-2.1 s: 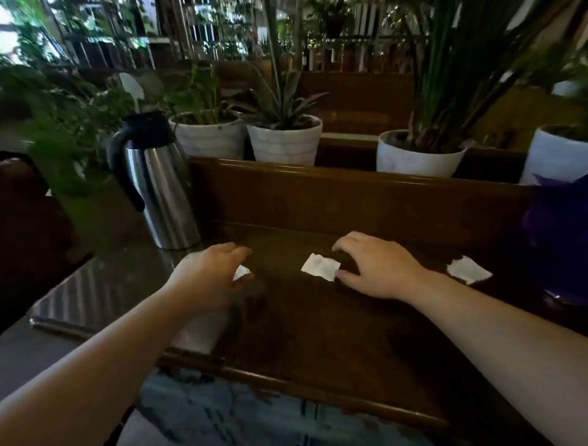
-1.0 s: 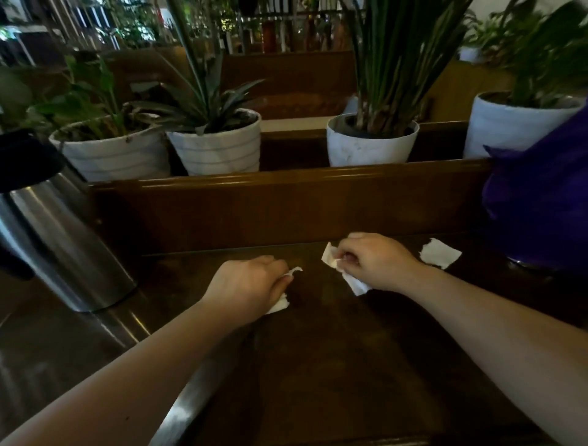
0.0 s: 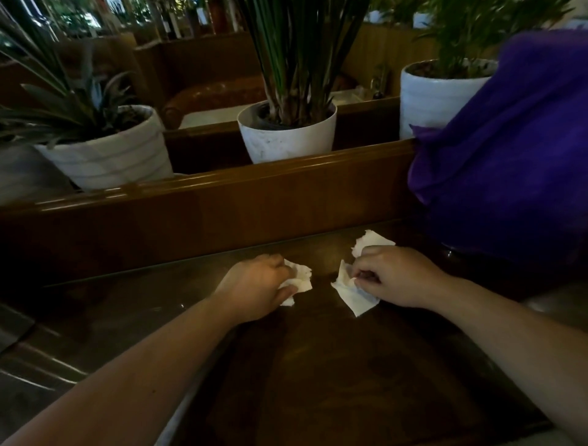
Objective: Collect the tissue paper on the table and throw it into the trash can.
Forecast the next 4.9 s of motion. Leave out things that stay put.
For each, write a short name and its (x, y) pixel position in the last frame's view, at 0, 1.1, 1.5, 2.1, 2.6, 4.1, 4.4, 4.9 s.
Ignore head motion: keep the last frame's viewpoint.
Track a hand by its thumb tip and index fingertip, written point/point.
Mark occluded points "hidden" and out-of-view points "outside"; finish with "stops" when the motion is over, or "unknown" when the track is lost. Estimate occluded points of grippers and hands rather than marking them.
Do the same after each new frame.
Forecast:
white tissue piece: (296, 279) (338, 272) (373, 299) outside outside hidden hidden hidden
white tissue piece: (353, 290) (368, 251) (442, 261) outside outside hidden hidden hidden
left hand: (298, 285)/(298, 270) (342, 269)/(332, 271) (378, 294)/(368, 295) outside outside outside outside unknown
right hand: (353, 281)/(346, 277) (370, 254)/(364, 247) (441, 266)/(438, 260) outside outside outside outside unknown

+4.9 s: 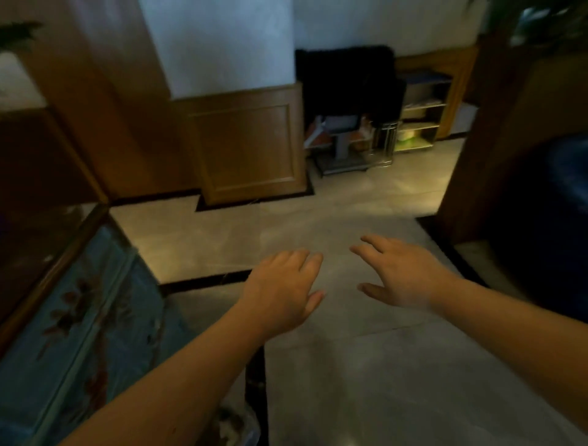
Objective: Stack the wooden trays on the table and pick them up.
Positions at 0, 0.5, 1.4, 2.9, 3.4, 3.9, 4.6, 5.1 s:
left hand: (326, 293)/(318, 254) outside outside outside outside outside outside outside
right hand: (356, 286)/(351, 244) outside outside outside outside outside outside outside

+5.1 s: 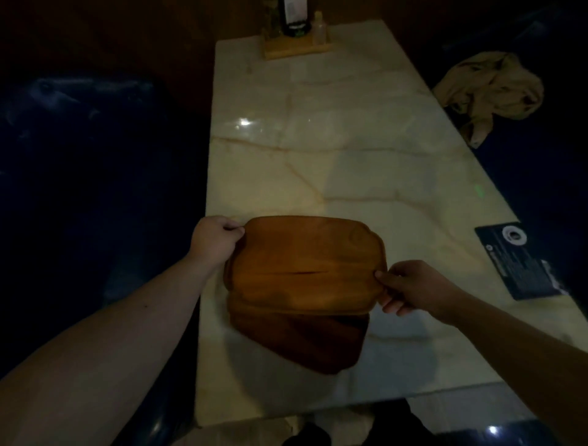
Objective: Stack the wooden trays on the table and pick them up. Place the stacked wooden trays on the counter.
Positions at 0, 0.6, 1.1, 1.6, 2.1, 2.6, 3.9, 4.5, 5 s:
brown wooden tray: (305, 265) (299, 306) (294, 311) (297, 311) (299, 313) (299, 283) hidden hidden hidden
left hand: (244, 225)/(244, 226) (259, 253)/(259, 251) (254, 262)/(252, 253) (257, 271)/(257, 256) (249, 279)/(244, 280) (234, 270)/(235, 270) unknown
right hand: (374, 271)/(382, 293) (354, 338)/(359, 358) (348, 344)/(358, 373) (353, 343)/(360, 368) (358, 332)/(369, 337) (369, 286)/(364, 281) unknown

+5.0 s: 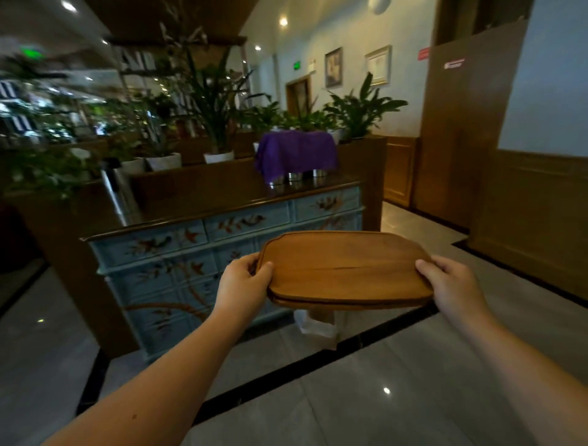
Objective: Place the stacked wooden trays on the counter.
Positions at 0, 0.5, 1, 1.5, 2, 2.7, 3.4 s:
brown wooden tray: (346, 266) (265, 207) (212, 187) (214, 185) (215, 189) (211, 194) (211, 195)
dark-streaked wooden tray: (346, 305) (270, 231) (215, 203) (217, 199) (218, 201) (213, 204) (214, 205)
left hand: (271, 259)/(277, 261) (218, 213)/(226, 206) (176, 189)/(181, 190) (185, 188)/(186, 189) (190, 195)/(190, 195) (188, 199)/(187, 198) (188, 199)/(185, 200)
right hand: (415, 257)/(405, 270) (307, 189)/(307, 208) (247, 180)/(240, 185) (240, 177)/(239, 183) (235, 182)/(235, 183) (229, 188)/(232, 189) (230, 188)/(233, 189)

